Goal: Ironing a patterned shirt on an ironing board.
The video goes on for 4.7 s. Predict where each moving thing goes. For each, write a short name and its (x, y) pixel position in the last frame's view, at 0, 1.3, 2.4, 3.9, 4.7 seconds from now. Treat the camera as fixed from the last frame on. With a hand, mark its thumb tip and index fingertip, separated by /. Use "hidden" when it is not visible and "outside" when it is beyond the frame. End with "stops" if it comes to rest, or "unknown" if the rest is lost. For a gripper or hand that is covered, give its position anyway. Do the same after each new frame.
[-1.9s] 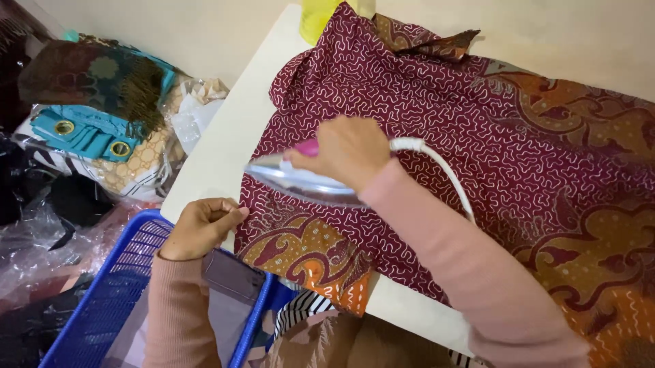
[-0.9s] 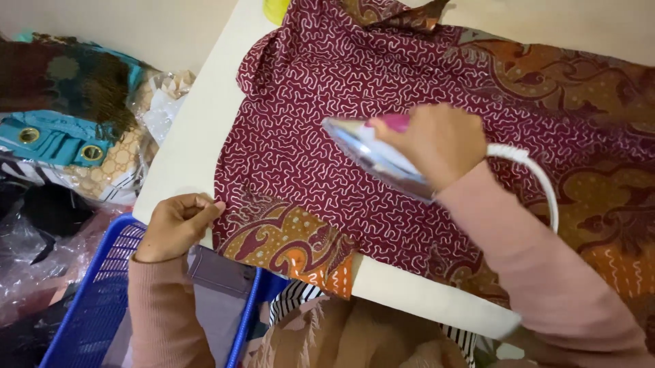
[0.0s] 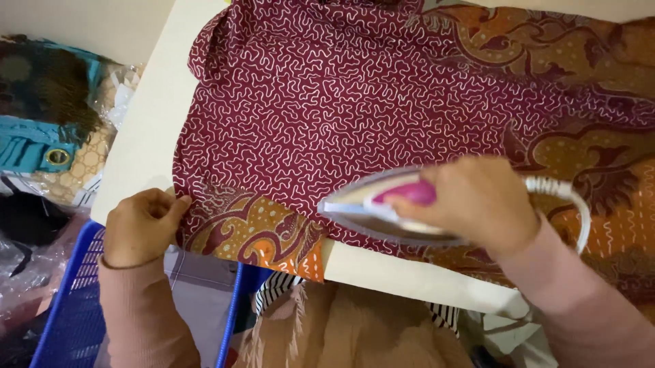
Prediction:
white and magenta clothes iron: (411, 208) (429, 219) (414, 202) (479, 250) (525, 269)
left hand: (186, 200)/(179, 212) (311, 249)/(301, 246) (312, 243)/(298, 237) (267, 193)/(252, 158) (265, 189)/(249, 154)
right hand: (395, 191)/(428, 195) (409, 228)/(450, 216) (392, 188)/(425, 189) (451, 253)/(498, 249) (507, 284)/(544, 270)

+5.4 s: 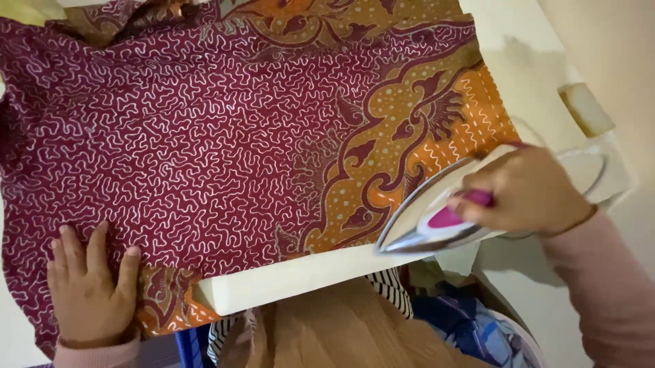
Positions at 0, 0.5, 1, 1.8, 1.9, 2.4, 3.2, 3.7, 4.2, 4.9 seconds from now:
white and magenta clothes iron: (452, 208) (480, 148) (455, 169) (420, 153) (440, 115) (391, 194) (340, 192) (339, 108) (284, 121) (242, 146)
left hand: (135, 255)/(100, 226) (132, 256)/(95, 224) (230, 246)/(208, 184) (249, 255)/(201, 183) (251, 255)/(203, 183) (205, 227)/(183, 184) (154, 235)/(116, 197) (152, 235)/(116, 197) (154, 228)/(117, 200) (142, 225)/(102, 202)
right hand: (455, 199)/(478, 206) (491, 113)/(507, 129) (467, 128)/(495, 157) (428, 109)/(445, 129) (450, 62)/(478, 109) (387, 180)/(405, 176) (330, 177)/(365, 176) (319, 72)/(347, 83) (260, 88)/(312, 110) (217, 114)/(267, 121)

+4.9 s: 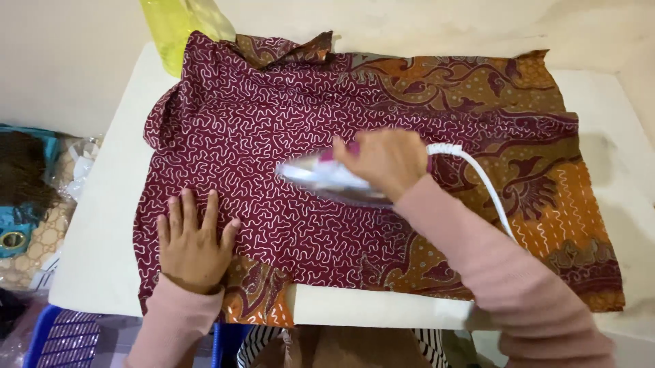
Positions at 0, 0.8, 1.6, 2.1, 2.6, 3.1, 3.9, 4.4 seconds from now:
white and magenta clothes iron: (344, 177) (309, 154) (413, 174) (507, 183) (408, 217) (586, 188) (633, 187) outside
left hand: (238, 221)/(213, 193) (231, 217)/(206, 194) (217, 218)/(198, 191) (216, 217)/(196, 189) (207, 211)/(189, 183) (209, 211)/(191, 183) (208, 211)/(188, 183) (207, 206)/(188, 181)
right hand: (336, 147)/(369, 161) (294, 125)/(334, 145) (409, 129)/(436, 172) (514, 142)/(537, 187) (406, 181)/(433, 221) (625, 143)/(626, 191) outside outside

